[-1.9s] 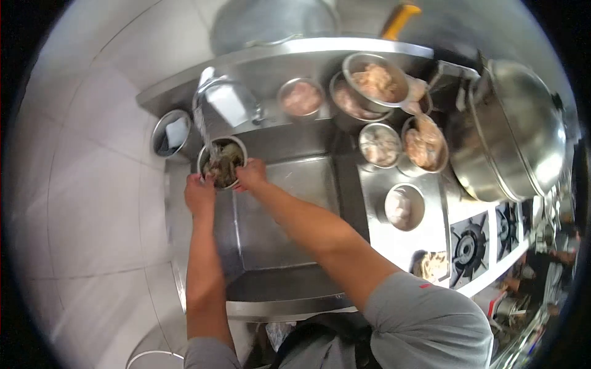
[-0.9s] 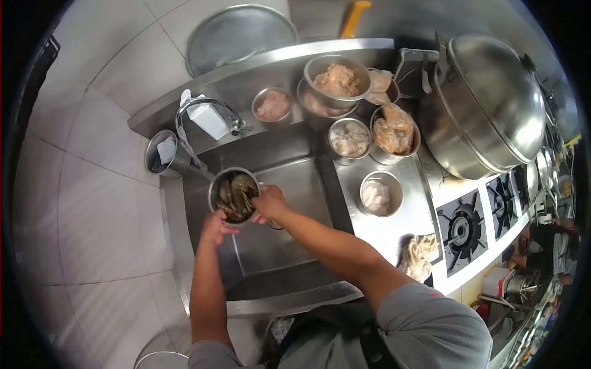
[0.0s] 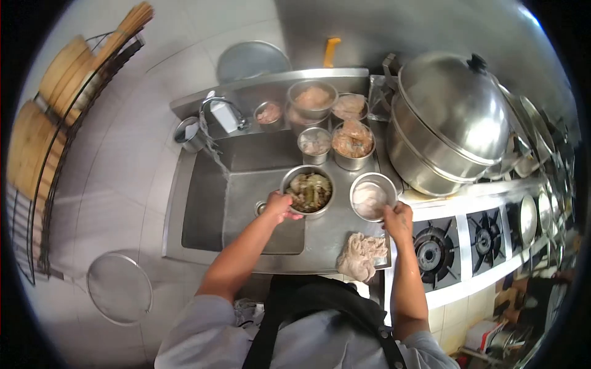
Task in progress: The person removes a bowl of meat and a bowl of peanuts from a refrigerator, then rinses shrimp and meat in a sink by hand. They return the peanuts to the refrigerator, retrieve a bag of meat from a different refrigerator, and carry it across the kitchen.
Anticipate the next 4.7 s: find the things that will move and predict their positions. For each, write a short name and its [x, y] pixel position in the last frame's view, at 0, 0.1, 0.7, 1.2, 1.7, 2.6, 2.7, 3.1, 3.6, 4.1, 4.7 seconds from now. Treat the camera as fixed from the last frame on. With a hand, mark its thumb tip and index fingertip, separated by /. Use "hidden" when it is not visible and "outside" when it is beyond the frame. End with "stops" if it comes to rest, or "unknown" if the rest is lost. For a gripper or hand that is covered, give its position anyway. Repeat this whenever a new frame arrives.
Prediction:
steel bowl of dark shell-on shrimp: [307, 191] [325, 191] [350, 183] [350, 183] [350, 183] [359, 185] stops
small steel bowl of pale fillets: [373, 196] [378, 208] [330, 232] [334, 228] stops
small steel bowl of pink sliced meat: [268, 113] [268, 113] [268, 113] [269, 114] [265, 130] [318, 174] [314, 173] [264, 132] [270, 113] stops
wide steel bowl of marinated meat: [312, 97] [312, 97] [312, 97] [312, 97] [312, 97] [312, 97] [312, 97] [312, 97] [312, 97] [311, 97] [298, 114]
left hand: [291, 198]/[293, 194] [309, 196]/[309, 192] [263, 118]/[264, 130] [266, 118]/[269, 123] [259, 134]/[262, 137] [306, 173]/[303, 175] [302, 172]/[304, 175] [258, 134]/[257, 137] [263, 115]/[263, 119] [293, 95]/[293, 101] [274, 117]/[276, 111]
right hand: [385, 206]/[386, 210] [396, 218]/[397, 221] [346, 237]/[347, 242] [356, 239]/[355, 247] [365, 221]/[367, 227] [367, 196]/[374, 195] [366, 200]/[374, 200] [377, 225]/[384, 224] [372, 218]/[380, 219] [361, 211]/[371, 208] [373, 229]/[381, 227]

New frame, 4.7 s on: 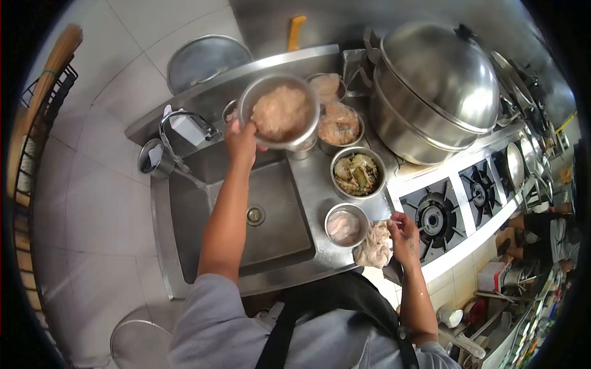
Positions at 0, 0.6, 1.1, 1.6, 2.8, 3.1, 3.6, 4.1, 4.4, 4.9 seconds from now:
steel bowl of dark shell-on shrimp: [358, 173] [363, 179] [361, 187] [361, 187] [361, 187] [361, 187] [371, 181] [360, 145] [348, 111] [326, 64]
wide steel bowl of marinated meat: [279, 111] [305, 189] [312, 187] stops
tall steel container of plastic-wrapped meat: [340, 125] [340, 125] [340, 125] [339, 125] [285, 84] stops
small steel bowl of peeled shrimp: [302, 149] [302, 149] [302, 149] [297, 135] stops
left hand: [253, 121]/[253, 113] [287, 195]/[286, 192] [276, 140]/[268, 144] [288, 142]/[288, 150] [268, 99]/[264, 99] [262, 79]/[257, 82] [277, 154]/[275, 158] [261, 98]/[254, 103] [266, 93]/[258, 100] [268, 89]/[262, 95]
right hand: [390, 219]/[395, 214] [378, 206]/[380, 195] [361, 147]/[370, 144] [348, 130]/[349, 136] [297, 88]/[297, 97] [379, 141]/[389, 142] [391, 191]/[391, 198] [377, 159]/[375, 162] [361, 128]/[359, 131] [327, 69]/[326, 74]

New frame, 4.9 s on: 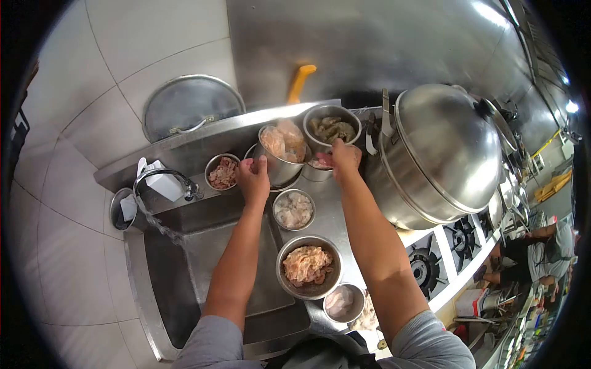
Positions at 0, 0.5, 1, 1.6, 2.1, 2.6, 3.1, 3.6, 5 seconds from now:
small steel bowl of pink sliced meat: [223, 173] [223, 173] [223, 173] [223, 173] [223, 173] [224, 189] [281, 219] hidden hidden
wide steel bowl of marinated meat: [308, 267] [308, 267] [309, 266] [362, 246] [376, 250] [377, 265] [320, 215] [312, 199] [312, 199]
small steel bowl of peeled shrimp: [294, 209] [294, 209] [294, 209] [310, 206] [340, 190] stops
crumpled beige rag: [368, 315] [368, 315] [368, 315] [368, 315] [368, 315] [368, 315] [368, 315] [368, 315] [361, 296]
left hand: [263, 155]/[254, 158] [265, 168]/[250, 165] [270, 239]/[269, 242] [301, 213]/[301, 214] [298, 207]/[298, 208] [218, 189]/[219, 193] [286, 224]/[287, 225] [291, 235]/[288, 235] [191, 199]/[184, 186]
right hand: [334, 138]/[332, 143] [335, 150]/[329, 162] [338, 252]/[345, 253] [380, 259]/[380, 262] [395, 270]/[394, 270] [397, 283]/[397, 284] [342, 232]/[340, 232] [362, 277]/[374, 271] [361, 309]/[369, 296]

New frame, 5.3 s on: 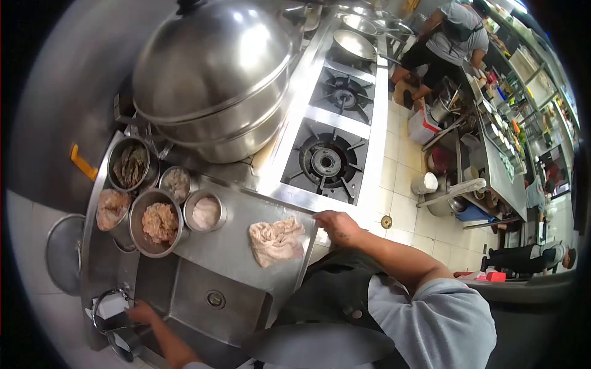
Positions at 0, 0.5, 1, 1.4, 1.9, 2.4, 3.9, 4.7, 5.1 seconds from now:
crumpled beige rag: [276, 241] [285, 234] [348, 200] hidden hidden hidden hidden hidden hidden
green cloth: hidden [508, 167] [508, 167] [508, 167] [508, 167] [508, 167] [516, 184] [519, 196] [521, 195]
white towel: [466, 187] [466, 187] [466, 187] [466, 187] [464, 191] [494, 198] hidden hidden hidden
left hand: [131, 301]/[122, 304] [289, 244]/[281, 236] [354, 183]/[349, 175] [415, 161]/[405, 154] [486, 161]/[482, 157] [500, 167]/[499, 166] [523, 194]/[521, 190] [523, 201]/[522, 199] [524, 198]/[523, 197]
right hand: [320, 222]/[316, 216] [374, 162]/[373, 161] [417, 194]/[416, 189] [449, 205]/[454, 205] [469, 192]/[467, 199] [489, 232]/[488, 234] [509, 246]/[508, 247] [514, 217]/[514, 216] [513, 208]/[513, 207]

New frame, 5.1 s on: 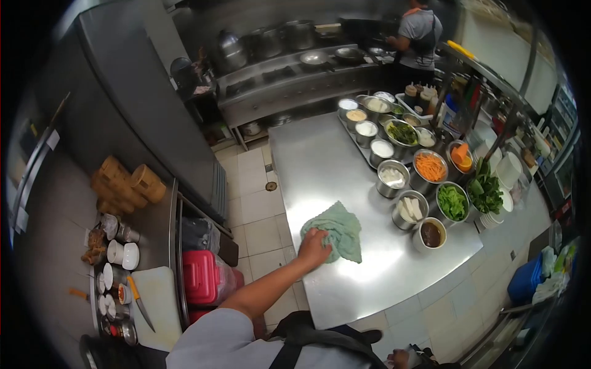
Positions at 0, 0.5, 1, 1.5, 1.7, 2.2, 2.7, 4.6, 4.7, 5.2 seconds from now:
left hand: [330, 243]/[326, 232] [436, 271]/[438, 264] [488, 276]/[485, 270] [528, 249]/[524, 247] [530, 241]/[526, 240] [521, 211]/[518, 213] [539, 191]/[537, 192] [570, 143]/[569, 141] [568, 140]/[567, 139] [553, 123]/[552, 123]
right hand: [390, 355]/[392, 354] [441, 330]/[441, 330] [492, 299]/[489, 301] [493, 336]/[491, 338] [508, 316]/[507, 318] [560, 231]/[559, 232] [546, 257]/[545, 258] [564, 153]/[563, 154] [563, 140]/[562, 141] [553, 109]/[551, 107]

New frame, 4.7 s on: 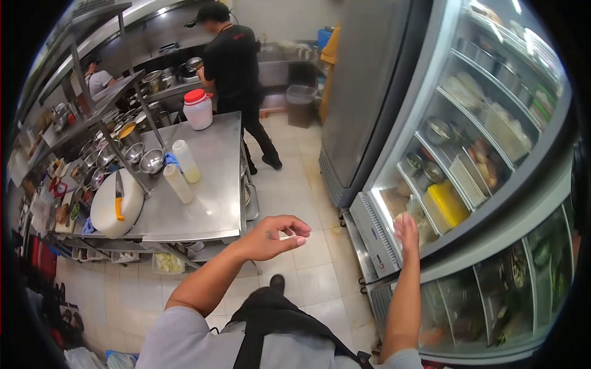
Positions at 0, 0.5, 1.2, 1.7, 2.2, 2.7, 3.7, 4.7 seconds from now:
gray freezer door: [368, 101] [368, 101] [368, 101] [360, 27] [346, 27] [309, 35] [291, 52] [285, 58]
left hand: [302, 241]/[308, 229] [285, 143]/[285, 144] [377, 40]/[373, 38] [383, 37]/[377, 43] [374, 37]/[370, 42] [290, 29]/[296, 30] [254, 41]/[256, 40] unknown
right hand: [406, 217]/[401, 216] [388, 92]/[394, 92] [405, 93]/[393, 88] [392, 93]/[388, 90] [386, 87]/[381, 88] [338, 103]/[342, 107] [335, 129]/[340, 132] [360, 187]/[359, 191]

